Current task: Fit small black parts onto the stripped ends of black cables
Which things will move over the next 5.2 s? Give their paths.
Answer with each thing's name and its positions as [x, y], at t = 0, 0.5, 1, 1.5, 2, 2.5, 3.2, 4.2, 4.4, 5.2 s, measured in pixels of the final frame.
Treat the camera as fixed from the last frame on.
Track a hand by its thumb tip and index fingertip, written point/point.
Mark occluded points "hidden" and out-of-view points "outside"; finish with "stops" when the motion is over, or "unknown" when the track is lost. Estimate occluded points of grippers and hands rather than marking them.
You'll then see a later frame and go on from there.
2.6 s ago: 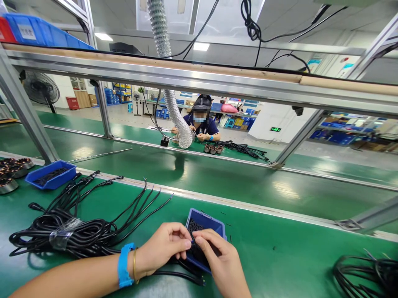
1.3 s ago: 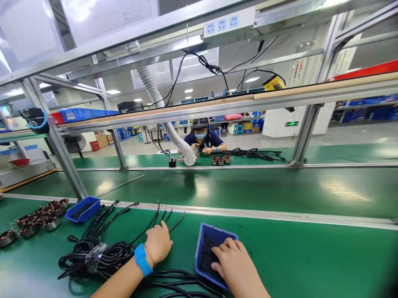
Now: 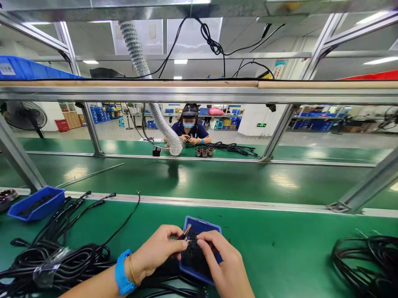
bunch of black cables with stripped ends: [183, 236] [183, 236] [182, 239] [181, 239] [181, 241] [178, 239] [179, 241] [173, 235] [174, 234] [179, 238]
left hand: [190, 245]/[186, 246] [193, 248]/[186, 247] [190, 245]/[184, 248] [193, 247]/[185, 248] [193, 253]/[188, 252] [185, 250]/[182, 249] [189, 252]/[185, 249] [190, 248]/[182, 237] [189, 247]/[180, 237] [192, 240]/[187, 243]
right hand: [201, 241]/[196, 242] [196, 245]/[191, 247] [201, 236]/[196, 232] [200, 242]/[196, 244] [196, 246]/[190, 250] [200, 236]/[199, 233] [192, 241]/[190, 238] [190, 245]/[188, 238] [193, 242]/[192, 246] [197, 252]/[192, 253]

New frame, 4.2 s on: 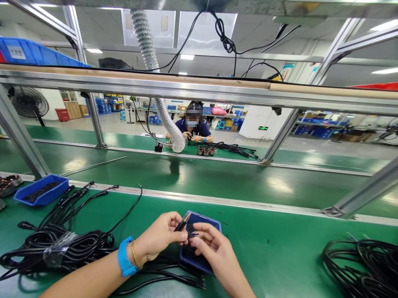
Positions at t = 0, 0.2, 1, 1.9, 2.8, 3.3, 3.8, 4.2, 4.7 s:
bunch of black cables with stripped ends: [181, 225] [182, 225] [187, 229] [185, 231] [183, 230] [183, 230] [185, 235] [185, 235] [180, 228]
left hand: [193, 239]/[185, 229] [193, 239]/[183, 229] [196, 232]/[190, 235] [193, 238]/[188, 239] [195, 235]/[187, 239] [195, 234]/[188, 239] [197, 244]/[192, 249] [196, 244]/[191, 248] [187, 242]/[185, 233]
right hand: [193, 237]/[190, 231] [195, 234]/[194, 238] [196, 244]/[192, 245] [203, 232]/[201, 231] [199, 230]/[196, 230] [199, 232]/[196, 229] [202, 233]/[200, 233] [201, 233]/[198, 232] [196, 236]/[192, 235]

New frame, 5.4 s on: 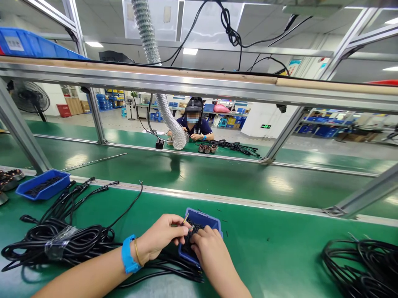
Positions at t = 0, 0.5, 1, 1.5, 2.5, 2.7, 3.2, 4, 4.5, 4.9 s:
bunch of black cables with stripped ends: [183, 225] [184, 225] [183, 225] [183, 225] [185, 229] [186, 228] [186, 230] [187, 228] [188, 229] [190, 230]
right hand: [197, 244]/[191, 245] [201, 228]/[197, 231] [202, 229]/[195, 229] [195, 232]/[190, 235] [201, 229]/[199, 229] [197, 232]/[196, 230] [199, 228]/[200, 226] [197, 231]/[194, 227] [192, 234]/[191, 225] [193, 232]/[196, 222]

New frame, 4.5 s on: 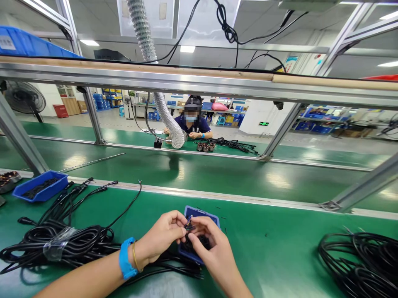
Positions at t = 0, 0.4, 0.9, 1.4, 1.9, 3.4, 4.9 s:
bunch of black cables with stripped ends: [187, 227] [189, 228] [184, 224] [176, 227] [190, 235] stops
left hand: [187, 234]/[188, 226] [190, 236]/[188, 228] [187, 226]/[185, 223] [185, 219]/[180, 222] [197, 244]/[192, 245] [192, 235]/[190, 236] [190, 239]/[190, 238]
right hand: [191, 232]/[190, 223] [192, 229]/[195, 220] [195, 245]/[189, 236] [206, 224]/[197, 223] [200, 227]/[193, 230] [201, 221]/[200, 231] [194, 227]/[192, 231]

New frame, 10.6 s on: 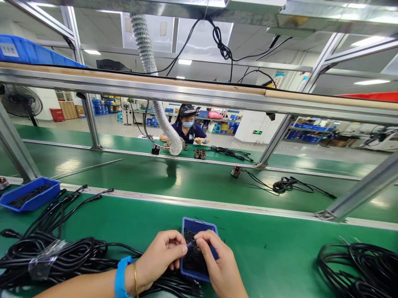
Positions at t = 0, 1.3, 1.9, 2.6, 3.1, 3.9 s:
bunch of black cables with stripped ends: [187, 246] [188, 254] [185, 249] [187, 248] [187, 250] [184, 262]
left hand: [189, 248]/[185, 251] [192, 260]/[187, 258] [192, 254]/[187, 251] [192, 253]/[186, 251] [193, 254]/[187, 251] [177, 273]/[184, 250]
right hand: [200, 238]/[194, 245] [198, 242]/[194, 253] [194, 247]/[188, 248] [201, 243]/[195, 245] [197, 246]/[189, 247] [204, 232]/[201, 225]

